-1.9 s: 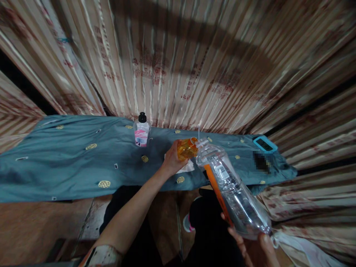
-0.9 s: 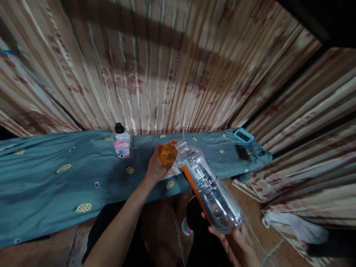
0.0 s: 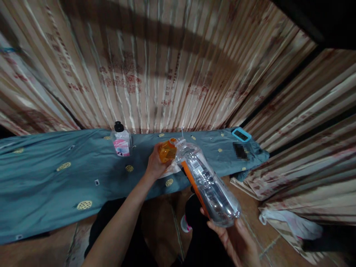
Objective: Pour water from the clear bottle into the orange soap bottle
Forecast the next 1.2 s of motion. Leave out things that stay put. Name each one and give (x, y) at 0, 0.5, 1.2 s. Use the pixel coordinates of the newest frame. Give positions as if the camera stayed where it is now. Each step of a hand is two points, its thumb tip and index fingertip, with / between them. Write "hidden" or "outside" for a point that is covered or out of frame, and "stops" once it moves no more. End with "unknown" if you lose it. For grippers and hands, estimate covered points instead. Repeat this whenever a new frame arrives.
right hand: (235, 215)/(224, 200) (237, 214)/(223, 198) (236, 214)/(225, 192)

